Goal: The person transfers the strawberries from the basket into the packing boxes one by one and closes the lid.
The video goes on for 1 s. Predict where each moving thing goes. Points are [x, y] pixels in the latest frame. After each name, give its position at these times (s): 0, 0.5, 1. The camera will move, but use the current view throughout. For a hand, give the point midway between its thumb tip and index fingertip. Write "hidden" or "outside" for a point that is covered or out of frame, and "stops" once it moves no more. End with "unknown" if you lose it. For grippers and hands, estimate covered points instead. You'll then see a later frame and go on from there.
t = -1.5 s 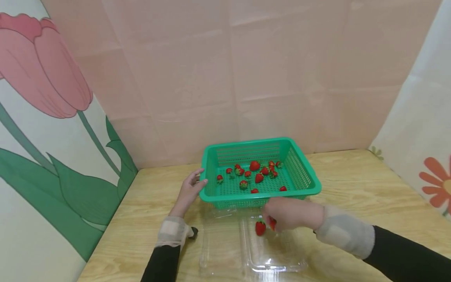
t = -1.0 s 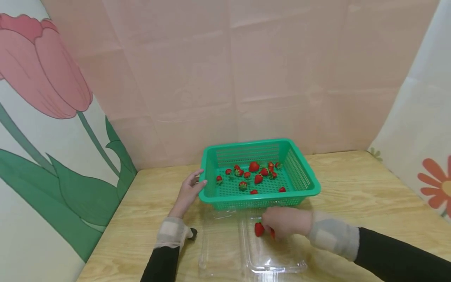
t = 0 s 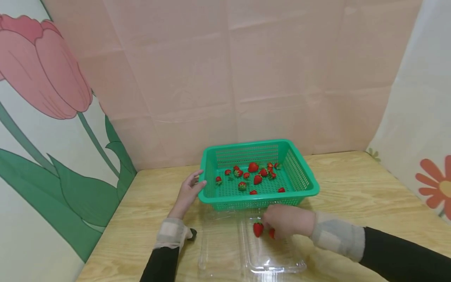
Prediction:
right hand: [287, 234] [284, 213] [282, 169]

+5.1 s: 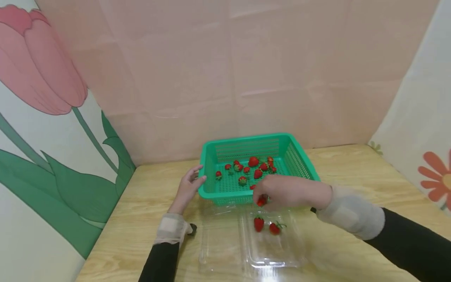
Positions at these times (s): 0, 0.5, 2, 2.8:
red strawberry: [262, 201] [259, 234] [261, 241] [261, 241]
right hand: [276, 206] [276, 234] [275, 234] [283, 158]

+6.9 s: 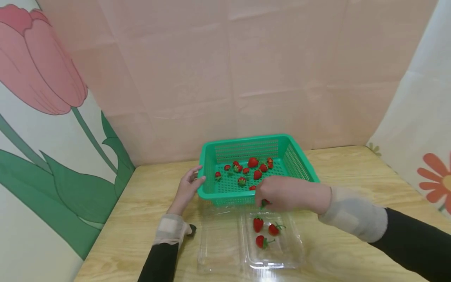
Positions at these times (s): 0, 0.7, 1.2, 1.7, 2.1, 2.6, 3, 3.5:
red strawberry with leafy top: [264, 203] [263, 228] [262, 231] stops
right hand: [281, 204] [280, 232] [280, 233] [276, 235] [277, 236] [280, 233] [274, 216] [280, 157]

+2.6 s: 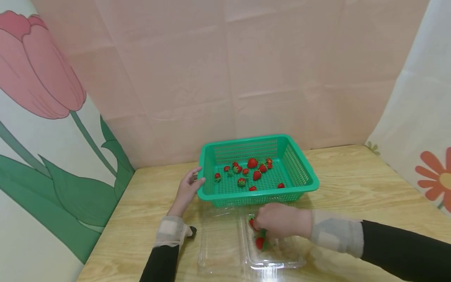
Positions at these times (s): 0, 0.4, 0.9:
right hand: [280, 233] [273, 217] [279, 158]

